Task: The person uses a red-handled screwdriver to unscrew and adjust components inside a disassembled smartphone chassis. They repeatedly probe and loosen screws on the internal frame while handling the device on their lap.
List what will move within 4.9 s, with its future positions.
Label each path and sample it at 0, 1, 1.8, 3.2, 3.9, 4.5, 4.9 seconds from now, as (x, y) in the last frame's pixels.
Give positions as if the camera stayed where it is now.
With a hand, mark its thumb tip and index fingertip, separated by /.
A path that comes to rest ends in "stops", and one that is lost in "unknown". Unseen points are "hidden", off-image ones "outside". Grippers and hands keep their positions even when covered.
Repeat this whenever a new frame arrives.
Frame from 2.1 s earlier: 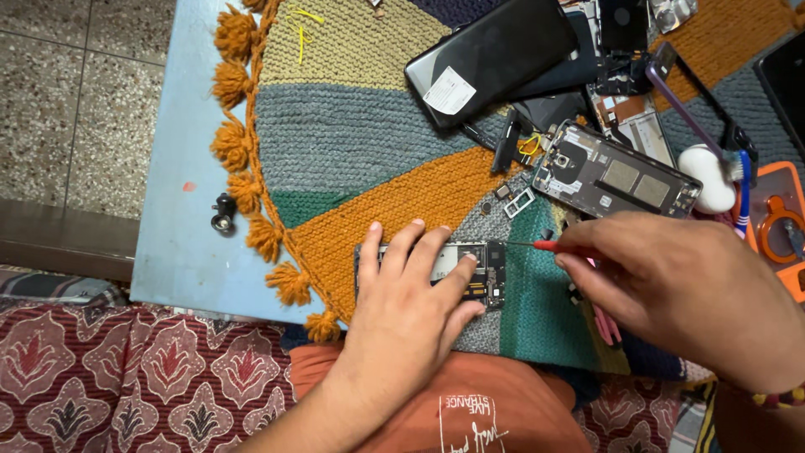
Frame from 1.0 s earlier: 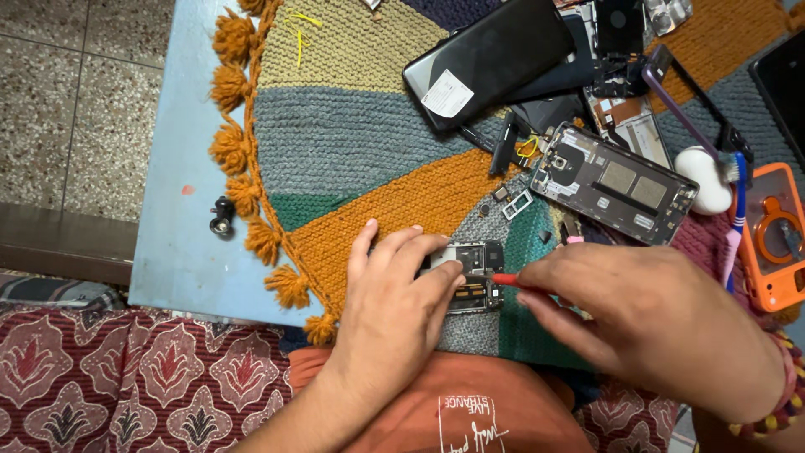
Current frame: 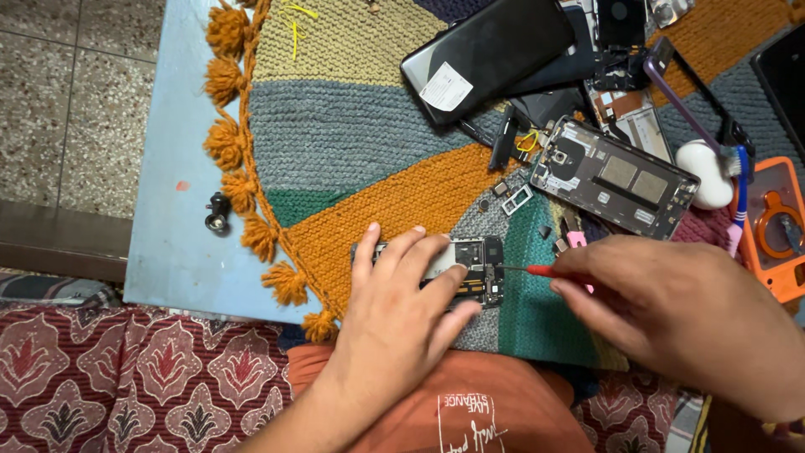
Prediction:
red-handled screwdriver: (546, 271) (527, 275) (545, 270) (520, 265) (534, 270) (527, 269) (533, 271)
right hand: (562, 298)/(556, 269) (564, 325)/(533, 281) (573, 311)/(568, 269) (574, 317)/(529, 260) (555, 311)/(540, 252) (558, 313)/(537, 257) (581, 316)/(546, 271)

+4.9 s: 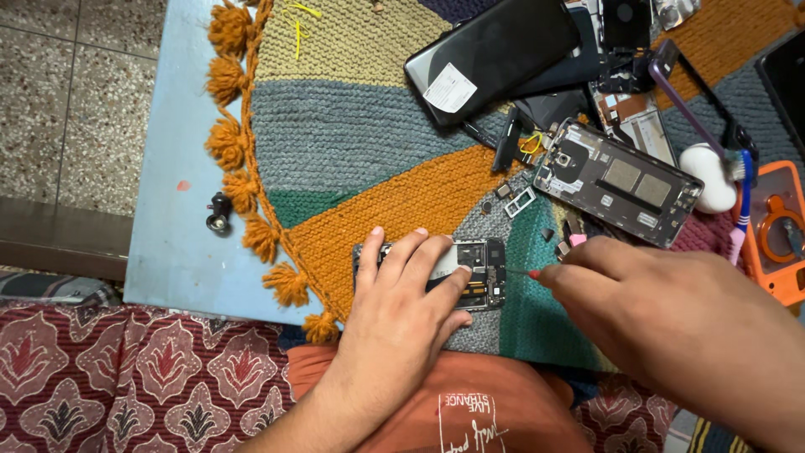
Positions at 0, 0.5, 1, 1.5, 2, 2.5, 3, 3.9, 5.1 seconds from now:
red-handled screwdriver: (536, 274) (541, 281) (541, 288) (552, 290) (543, 290) (534, 289) (525, 287) (529, 288) (546, 297)
right hand: (583, 320)/(549, 275) (568, 320)/(559, 288) (560, 321)/(553, 291) (555, 315)/(577, 293) (554, 345)/(541, 286) (576, 345)/(526, 292) (593, 345)/(536, 289) (585, 339)/(540, 284) (568, 338)/(564, 302)

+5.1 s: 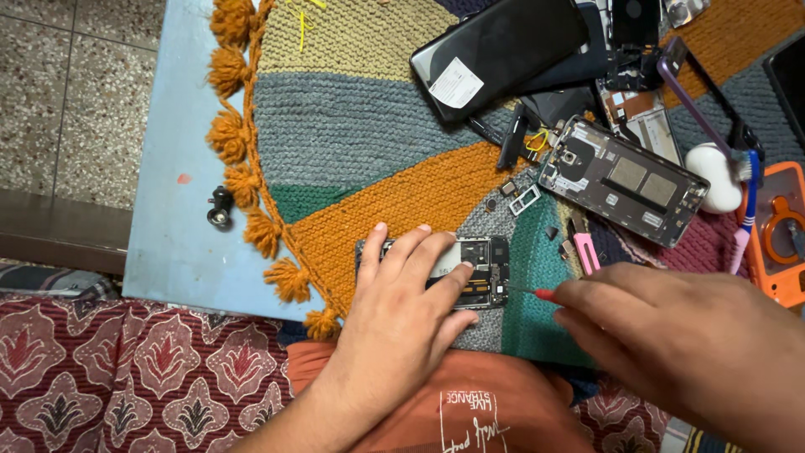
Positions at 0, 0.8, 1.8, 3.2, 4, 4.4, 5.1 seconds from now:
red-handled screwdriver: (550, 296) (543, 294) (545, 284) (575, 274) (544, 265) (545, 265) (555, 276)
left hand: (472, 321)/(466, 268) (466, 319)/(463, 269) (465, 317)/(445, 233) (75, 321)/(49, 313) (141, 292)/(114, 273) (221, 287)/(213, 272) (351, 333)/(323, 361)
right hand: (571, 338)/(568, 302) (511, 296)/(518, 290) (512, 280)/(520, 276) (534, 269)/(537, 258) (513, 263)/(518, 263) (515, 266)/(516, 264) (516, 284)/(523, 268)

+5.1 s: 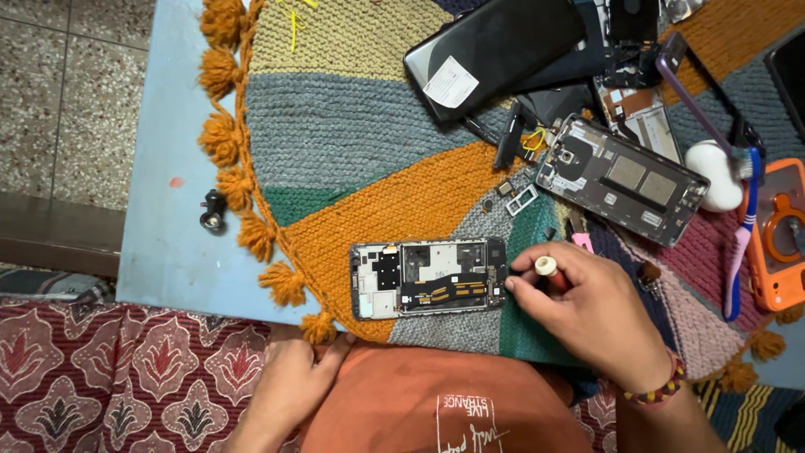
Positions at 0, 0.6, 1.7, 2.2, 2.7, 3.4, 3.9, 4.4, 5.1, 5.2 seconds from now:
red-handled screwdriver: (553, 277) (609, 299) (581, 314) (580, 312) (562, 285) (581, 276) stops
left hand: (349, 334)/(322, 363) (368, 390)/(366, 381) (446, 319)/(421, 228) (446, 317)/(420, 229) (451, 303)/(432, 237) (432, 266)/(433, 238) (430, 270)/(432, 238) unknown
right hand: (514, 285)/(521, 269) (636, 289)/(605, 281) (586, 316)/(584, 304) (586, 314)/(587, 304) (571, 288)/(568, 275) (590, 276)/(590, 267) (592, 275)/(594, 267) (590, 274)/(591, 268) (581, 274)/(587, 267) (580, 275)/(586, 267)

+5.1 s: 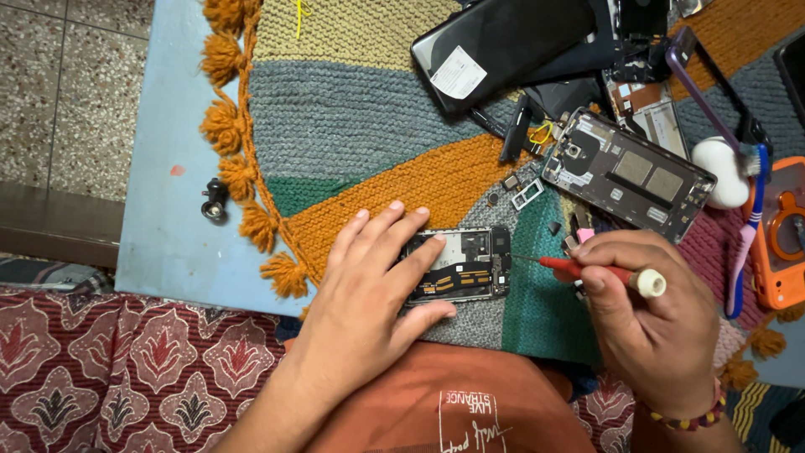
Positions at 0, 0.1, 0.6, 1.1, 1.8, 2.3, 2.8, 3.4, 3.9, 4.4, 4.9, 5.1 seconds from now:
red-handled screwdriver: (581, 269) (582, 269) (565, 266) (554, 263) (575, 272) (651, 252) (647, 246) (701, 224) (693, 225) (630, 238) (652, 257) (705, 288)
right hand: (586, 268)/(592, 262) (586, 269)/(591, 261) (570, 292)/(580, 248) (571, 294)/(566, 243) (582, 298)/(585, 262) (650, 266)/(668, 252) (658, 289)/(660, 273) (568, 299)/(564, 267) (663, 247)/(688, 248) (666, 255)/(694, 230) (685, 286)/(696, 260) (752, 302)/(758, 282)

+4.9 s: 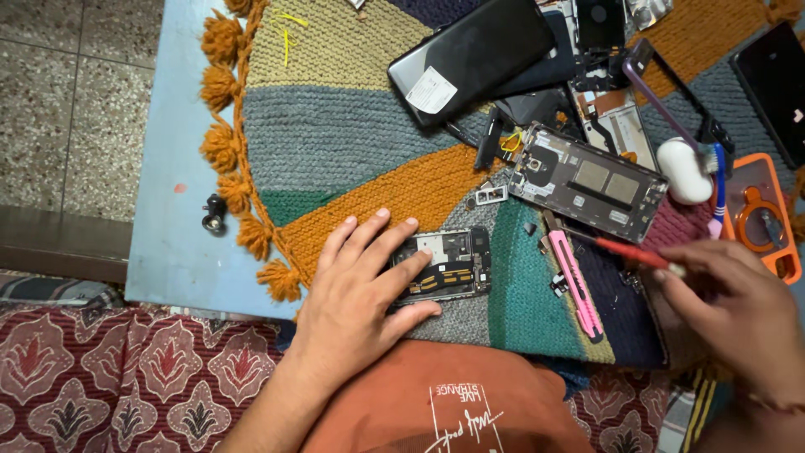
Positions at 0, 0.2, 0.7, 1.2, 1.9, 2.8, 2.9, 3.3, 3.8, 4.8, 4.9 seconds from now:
red-handled screwdriver: (630, 252) (681, 279) (554, 312) (545, 309) (535, 308) (527, 307) (518, 311) (500, 306) stops
right hand: (665, 278)/(674, 253) (727, 290)/(732, 271) (586, 330)/(594, 305) (572, 327)/(576, 302) (546, 337)/(560, 308) (552, 358)/(555, 316) (552, 375)/(540, 327) (521, 363)/(525, 325) (530, 374)/(509, 332) (535, 370)/(526, 319) (538, 372)/(520, 322)

